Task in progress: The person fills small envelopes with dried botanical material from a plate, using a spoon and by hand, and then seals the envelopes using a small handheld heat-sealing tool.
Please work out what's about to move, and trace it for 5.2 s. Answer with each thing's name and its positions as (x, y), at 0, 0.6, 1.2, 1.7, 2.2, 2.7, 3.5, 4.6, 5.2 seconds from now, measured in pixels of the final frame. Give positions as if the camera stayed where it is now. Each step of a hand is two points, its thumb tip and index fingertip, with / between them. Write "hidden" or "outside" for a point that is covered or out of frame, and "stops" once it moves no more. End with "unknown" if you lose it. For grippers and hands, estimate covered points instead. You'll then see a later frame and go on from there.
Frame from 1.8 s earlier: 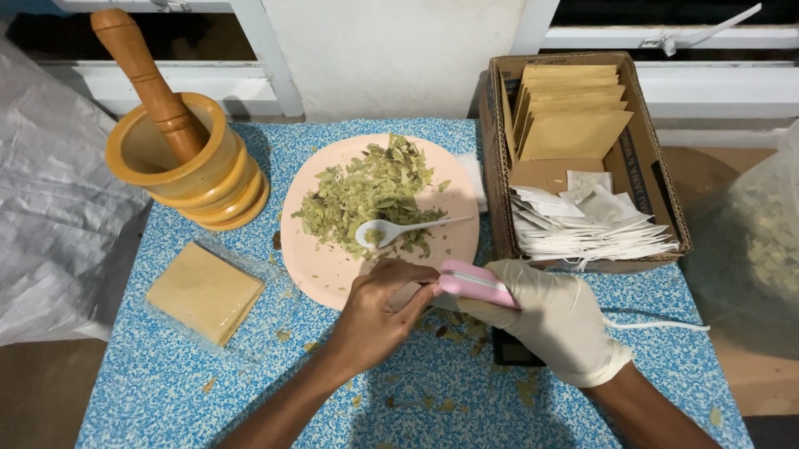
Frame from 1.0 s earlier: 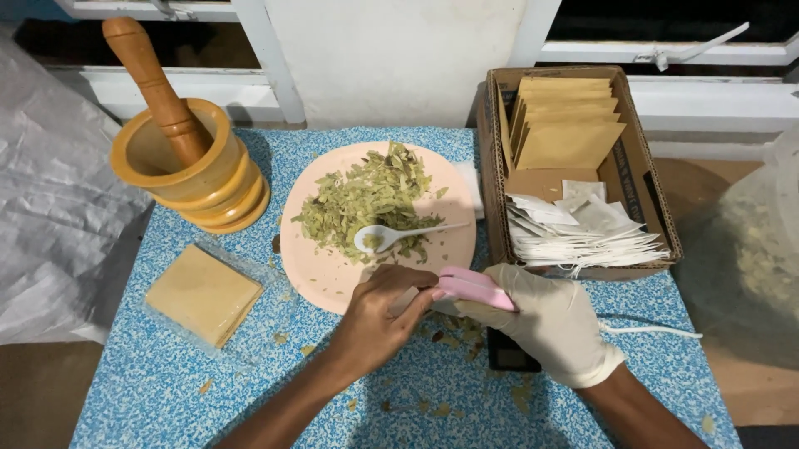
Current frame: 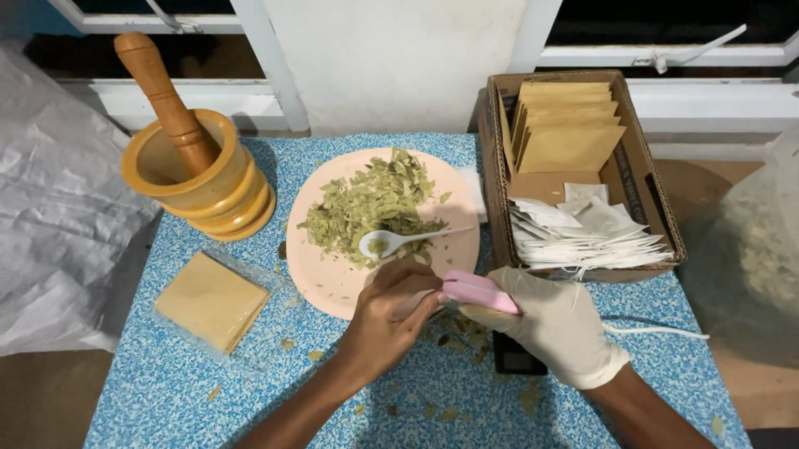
right hand: (466, 309)/(505, 303) (468, 311)/(502, 301) (470, 308)/(504, 299) (465, 309)/(501, 302) (466, 310)/(501, 304) (463, 311)/(501, 306) (470, 304)/(455, 281) stops

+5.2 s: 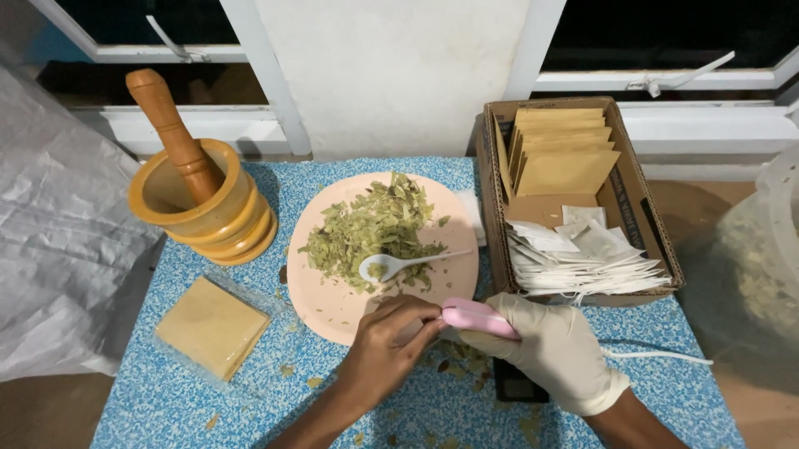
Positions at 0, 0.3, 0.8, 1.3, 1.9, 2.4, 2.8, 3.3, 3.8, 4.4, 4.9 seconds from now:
right hand: (468, 333)/(453, 305) (468, 334)/(466, 312) (471, 334)/(454, 305) (464, 337)/(503, 330) (466, 341)/(501, 324) (466, 338)/(494, 323) (465, 337)/(500, 324) stops

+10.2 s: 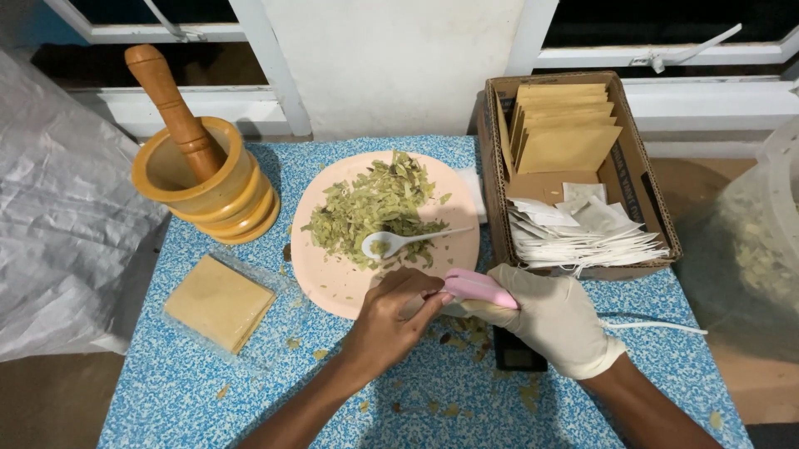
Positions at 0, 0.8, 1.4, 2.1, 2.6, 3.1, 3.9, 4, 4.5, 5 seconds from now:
pink handheld heat sealer: (481, 288) (482, 288) (482, 289) (481, 290) (491, 294) (623, 344) (641, 367) stops
small white tea sachet: (452, 308) (452, 308) (450, 307) (452, 309) (442, 304) (448, 278) (427, 257) (431, 264) (439, 279) (436, 282)
left hand: (445, 300)/(441, 295) (445, 303)/(438, 296) (445, 302)/(450, 285) (445, 300)/(445, 292) (445, 299)/(446, 286) (436, 287)/(434, 277) (421, 268)/(417, 260) (421, 268)/(418, 260) (446, 309)/(439, 283) (445, 314)/(450, 296)
right hand: (464, 307)/(490, 287) (468, 308)/(502, 294) (466, 310)/(501, 297) (466, 309)/(498, 296) (468, 321)/(476, 266) (588, 364)/(624, 309) (408, 256)/(413, 229) (436, 262)/(431, 251) (427, 279)/(430, 277) (445, 287)/(434, 280)

